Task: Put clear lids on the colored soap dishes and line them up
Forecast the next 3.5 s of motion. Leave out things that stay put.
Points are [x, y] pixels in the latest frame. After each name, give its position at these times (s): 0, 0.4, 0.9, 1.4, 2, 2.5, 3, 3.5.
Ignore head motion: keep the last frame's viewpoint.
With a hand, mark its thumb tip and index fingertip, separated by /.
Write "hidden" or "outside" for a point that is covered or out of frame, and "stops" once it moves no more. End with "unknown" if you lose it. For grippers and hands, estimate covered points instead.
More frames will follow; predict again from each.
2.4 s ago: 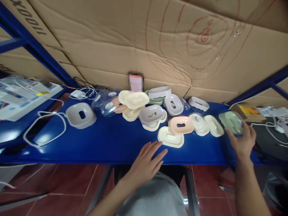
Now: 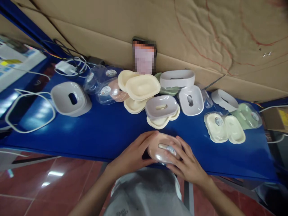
peach soap dish: [164, 148] [165, 151] [186, 150] [257, 142] [259, 142] stops
clear lid with sticker: [166, 149] [167, 152] [188, 151] [259, 142] [262, 142] stops
cream soap tray: [216, 127] [216, 127] [216, 127] [216, 127] [195, 135] [195, 131] [194, 135] [194, 135]
clear lid with sticker: [216, 123] [216, 123] [216, 123] [216, 123] [200, 130] [212, 124] stops
lavender soap dish: [162, 107] [162, 107] [162, 107] [162, 107] [162, 107] [159, 117] [124, 140] [148, 135]
cream soap tray: [158, 121] [158, 121] [158, 121] [158, 121] [158, 121] [158, 121] [160, 118] [158, 145]
left hand: [156, 159]/[158, 133] [157, 162]/[159, 137] [158, 160]/[163, 140] [157, 140]/[162, 130] [163, 154]/[168, 152] [151, 129]/[154, 125] [124, 152]/[127, 150] [143, 148]/[146, 146]
right hand: [169, 162]/[163, 153] [171, 165]/[164, 157] [187, 162]/[192, 153] [246, 145]/[265, 142] [204, 143]/[207, 133] [180, 146]/[180, 135] [165, 130]/[162, 126] [163, 153]/[161, 145]

